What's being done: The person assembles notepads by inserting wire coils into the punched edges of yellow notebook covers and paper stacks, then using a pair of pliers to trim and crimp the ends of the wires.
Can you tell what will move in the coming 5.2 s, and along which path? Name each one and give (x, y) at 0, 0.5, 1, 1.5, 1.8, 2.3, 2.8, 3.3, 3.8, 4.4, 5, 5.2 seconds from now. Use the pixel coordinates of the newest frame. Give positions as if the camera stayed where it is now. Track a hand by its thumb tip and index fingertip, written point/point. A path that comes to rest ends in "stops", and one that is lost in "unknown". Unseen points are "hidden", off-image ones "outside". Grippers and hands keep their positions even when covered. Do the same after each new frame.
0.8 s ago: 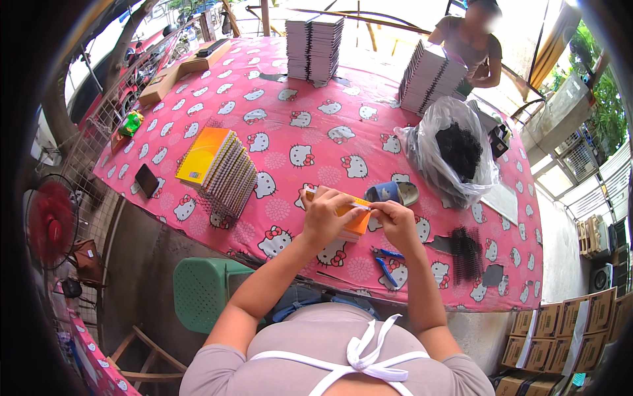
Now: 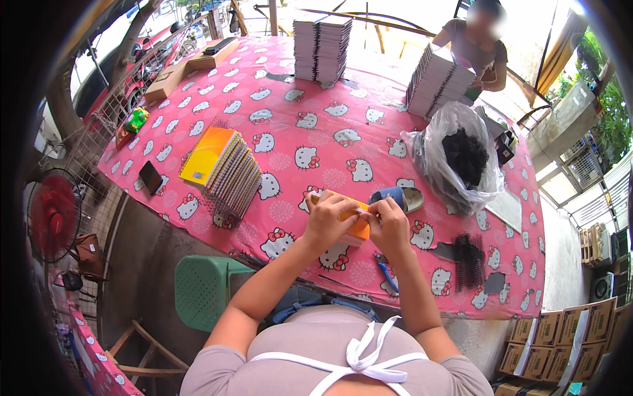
yellow-orange notebook: (350, 216) (360, 216) (359, 218) (345, 217) (350, 216) (351, 210) (317, 211) (267, 220) (204, 141) (209, 153) stops
blue slide sandal: (398, 199) (400, 196) (389, 192) (369, 181) (388, 185) (402, 193) (402, 193) (402, 193) (402, 193) (394, 193) stops
yellow-orange notebook: hidden hidden hidden (331, 231) (331, 231) (331, 231) (331, 231) (331, 231) (331, 231) (331, 231) (349, 220) (352, 220)
black wire coil: (362, 212) (368, 212) (365, 206) (348, 203) (357, 202) (358, 202) (326, 200) (277, 212) (233, 144) (223, 157) stops
left hand: (357, 217)/(355, 206) (363, 217)/(360, 205) (358, 212)/(355, 199) (328, 203)/(329, 189) (327, 204)/(330, 192) (339, 200)/(340, 189) (308, 204)/(308, 194) (250, 216)/(247, 207) (157, 180)/(165, 163) (151, 192)/(143, 180) (350, 214)/(356, 206) (358, 213)/(363, 203)
right hand: (365, 212)/(373, 212) (412, 207)/(414, 192) (400, 204)/(398, 191) (379, 200)/(374, 183) (403, 198)/(405, 182) (357, 205)/(361, 193) (314, 205)/(320, 191) (260, 221)/(264, 210) (233, 111)/(235, 98) (371, 182)/(388, 179) (394, 226)/(406, 218) (452, 252)/(460, 249)

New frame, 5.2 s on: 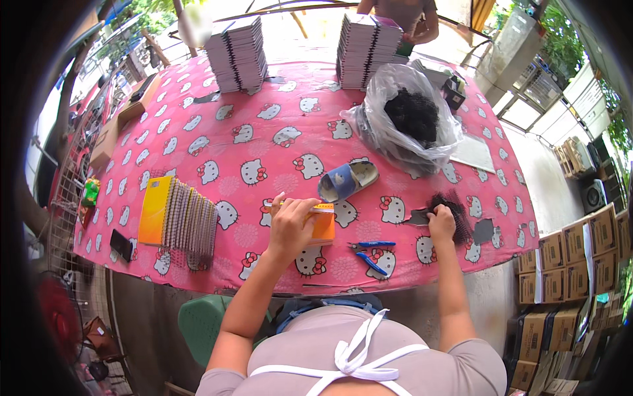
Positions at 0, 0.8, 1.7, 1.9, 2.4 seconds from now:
black wire coil: (438, 206) (338, 207) (324, 211) (322, 210) (317, 210)
right hand: (429, 215)/(436, 210) (341, 215)/(335, 206) (328, 212)/(333, 205) (328, 210)/(331, 209) (360, 190)/(359, 173)

